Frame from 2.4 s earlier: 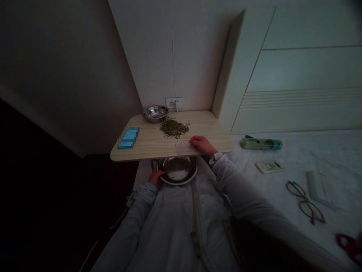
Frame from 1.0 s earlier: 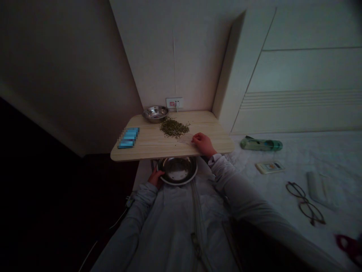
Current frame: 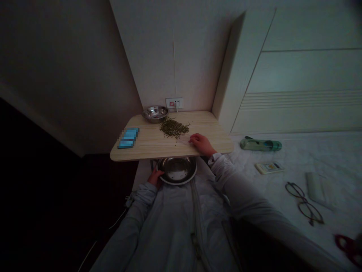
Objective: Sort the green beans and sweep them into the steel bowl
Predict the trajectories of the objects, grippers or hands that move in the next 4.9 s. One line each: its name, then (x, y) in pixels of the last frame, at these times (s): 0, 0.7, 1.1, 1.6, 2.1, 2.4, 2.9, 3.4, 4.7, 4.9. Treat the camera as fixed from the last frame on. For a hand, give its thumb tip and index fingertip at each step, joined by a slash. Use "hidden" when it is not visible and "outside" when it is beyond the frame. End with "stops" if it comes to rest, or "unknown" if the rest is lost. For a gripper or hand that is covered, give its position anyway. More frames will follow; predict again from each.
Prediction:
clear plastic scraper: (183, 139) (182, 141) (181, 140) (174, 144) (173, 147) (174, 149) (179, 141) (178, 142) (177, 145) (177, 146)
right hand: (191, 139)/(190, 139) (191, 140)/(188, 139) (190, 139)/(187, 137) (183, 144)/(179, 142) (182, 146)/(179, 145) (183, 146)/(180, 145) (188, 140)/(185, 138) (186, 141)/(184, 141) (185, 143)/(183, 143) (185, 144)/(183, 144)

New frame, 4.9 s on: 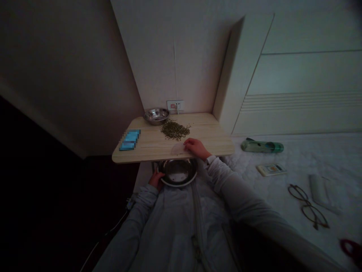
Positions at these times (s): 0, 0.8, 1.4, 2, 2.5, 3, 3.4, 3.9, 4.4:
clear plastic scraper: (178, 148) (177, 152) (178, 144) (182, 141) (186, 140) (188, 138) (186, 137) (182, 139) (181, 141)
right hand: (185, 146)/(184, 146) (186, 149)/(183, 148) (185, 145)/(184, 143) (189, 142)/(189, 142) (192, 141)/(192, 140) (193, 139)/(193, 138) (191, 138)/(191, 137) (189, 139)/(189, 138) (188, 141)/(187, 140)

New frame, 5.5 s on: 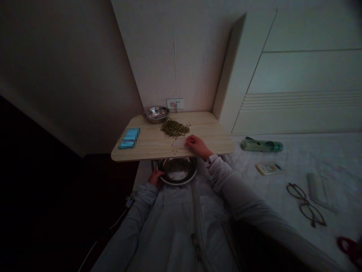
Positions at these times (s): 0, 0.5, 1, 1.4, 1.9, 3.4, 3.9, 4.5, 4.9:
clear plastic scraper: (179, 142) (182, 144) (182, 145) (181, 147) (180, 150) (178, 146) (177, 148) (176, 149) (178, 145)

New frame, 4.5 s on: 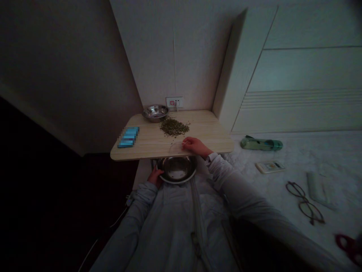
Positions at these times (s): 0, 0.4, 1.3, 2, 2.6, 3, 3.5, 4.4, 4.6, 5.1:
clear plastic scraper: (176, 148) (177, 144) (192, 134) (193, 133) (189, 136) (185, 140) (182, 145) (182, 141) (179, 136) (178, 137)
right hand: (183, 146)/(182, 146) (184, 145)/(185, 144) (198, 136)/(200, 136) (199, 135)/(201, 135) (196, 138)/(196, 137) (192, 141)/(192, 140) (189, 145)/(189, 144) (187, 140)/(188, 140) (186, 136)/(185, 135) (185, 137)/(183, 135)

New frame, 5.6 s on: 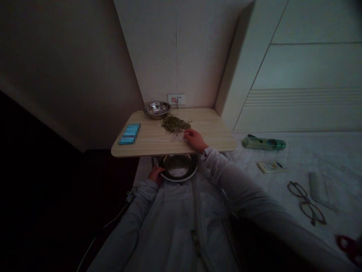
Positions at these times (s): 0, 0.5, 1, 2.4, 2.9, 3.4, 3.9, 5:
clear plastic scraper: (178, 136) (175, 138) (175, 139) (177, 140) (177, 140) (175, 142) (171, 144) (172, 142)
right hand: (185, 135)/(183, 133) (183, 136)/(180, 135) (183, 138)/(181, 137) (183, 137)/(182, 139) (183, 137)/(182, 139) (182, 138)/(180, 139) (180, 142)/(178, 141) (179, 141)/(177, 139)

